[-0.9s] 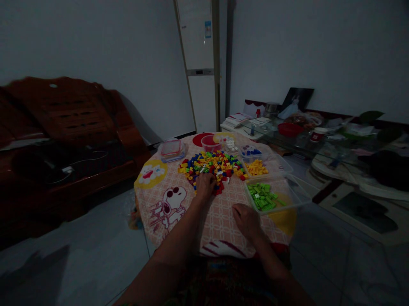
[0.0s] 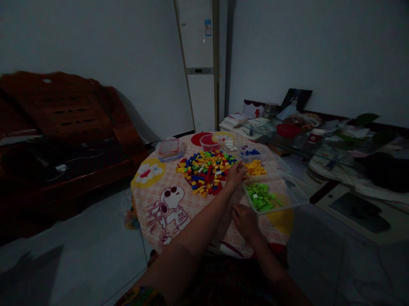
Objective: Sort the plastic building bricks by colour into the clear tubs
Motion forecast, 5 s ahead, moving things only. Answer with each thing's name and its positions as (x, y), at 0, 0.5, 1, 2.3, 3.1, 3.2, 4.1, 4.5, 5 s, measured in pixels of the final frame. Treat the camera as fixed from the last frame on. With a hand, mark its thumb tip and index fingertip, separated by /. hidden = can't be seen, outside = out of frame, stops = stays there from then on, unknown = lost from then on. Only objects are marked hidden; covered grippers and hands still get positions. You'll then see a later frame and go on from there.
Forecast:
left hand: (246, 171)/(245, 164) (222, 180)/(225, 173) (217, 182)/(218, 182) (222, 175)/(225, 169) (212, 177)/(216, 175) (212, 176)/(216, 175) (235, 175)/(240, 169) (218, 177)/(222, 175) (218, 174)/(218, 173)

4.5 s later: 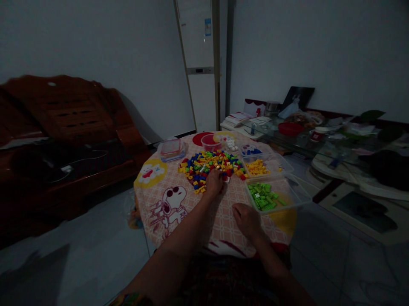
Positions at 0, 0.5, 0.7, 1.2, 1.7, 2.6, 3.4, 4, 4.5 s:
left hand: (220, 176)/(224, 174) (220, 174)/(220, 173) (228, 173)/(229, 174) (244, 172)/(247, 160) (211, 180)/(216, 178) (219, 187)/(218, 184) (218, 183)/(217, 183) (245, 176)/(249, 164) unknown

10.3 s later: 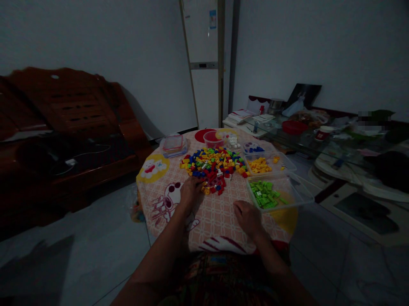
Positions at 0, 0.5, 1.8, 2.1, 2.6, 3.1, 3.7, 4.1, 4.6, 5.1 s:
yellow building brick: hidden hidden hidden hidden (202, 189) (202, 189) (203, 187) (205, 186) (240, 172) hidden
yellow building brick: hidden hidden hidden (209, 187) (238, 177) (245, 174) hidden hidden hidden hidden
left hand: (202, 184)/(203, 183) (209, 177)/(209, 177) (208, 189)/(211, 188) (209, 187)/(210, 188) (237, 178)/(240, 179) (241, 180)/(245, 175) (205, 188)/(208, 185) (202, 188)/(209, 183) (237, 176)/(242, 172) (239, 177)/(244, 170)

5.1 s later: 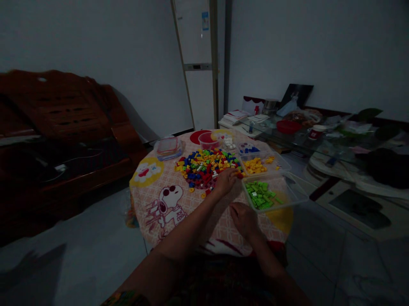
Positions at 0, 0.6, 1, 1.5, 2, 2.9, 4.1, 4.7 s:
yellow building brick: (191, 190) (193, 188) (195, 186) (243, 164) hidden hidden hidden hidden
yellow building brick: (203, 196) (203, 196) (203, 196) (203, 196) (204, 192) (207, 185) hidden hidden
left hand: (235, 178)/(240, 171) (194, 190)/(196, 188) (194, 186)/(199, 182) (241, 171)/(245, 163) (214, 180)/(219, 177) (207, 187)/(209, 185) (219, 182)/(223, 176) (201, 187)/(204, 184)

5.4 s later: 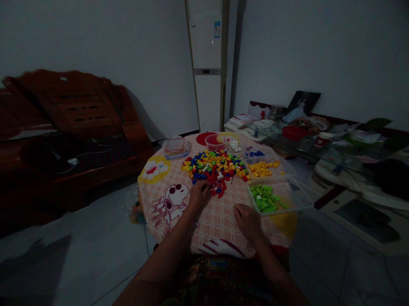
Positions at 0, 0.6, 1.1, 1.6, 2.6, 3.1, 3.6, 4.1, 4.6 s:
white building brick: hidden hidden hidden hidden (226, 170) (226, 145) hidden hidden hidden
red building brick: hidden hidden hidden hidden hidden hidden (213, 194) (215, 177) (217, 139)
left hand: (207, 188)/(211, 186) (209, 184)/(210, 187) (227, 161)/(227, 164) (225, 159)/(227, 159) (226, 173)/(226, 173) (221, 152)/(221, 147) unknown
right hand: (236, 210)/(232, 210) (236, 210)/(232, 210) (236, 210)/(232, 212) (236, 211)/(232, 212) (236, 210)/(232, 212) (236, 211)/(232, 212) (212, 195)/(213, 195) (215, 178)/(216, 181) (217, 139)/(216, 140)

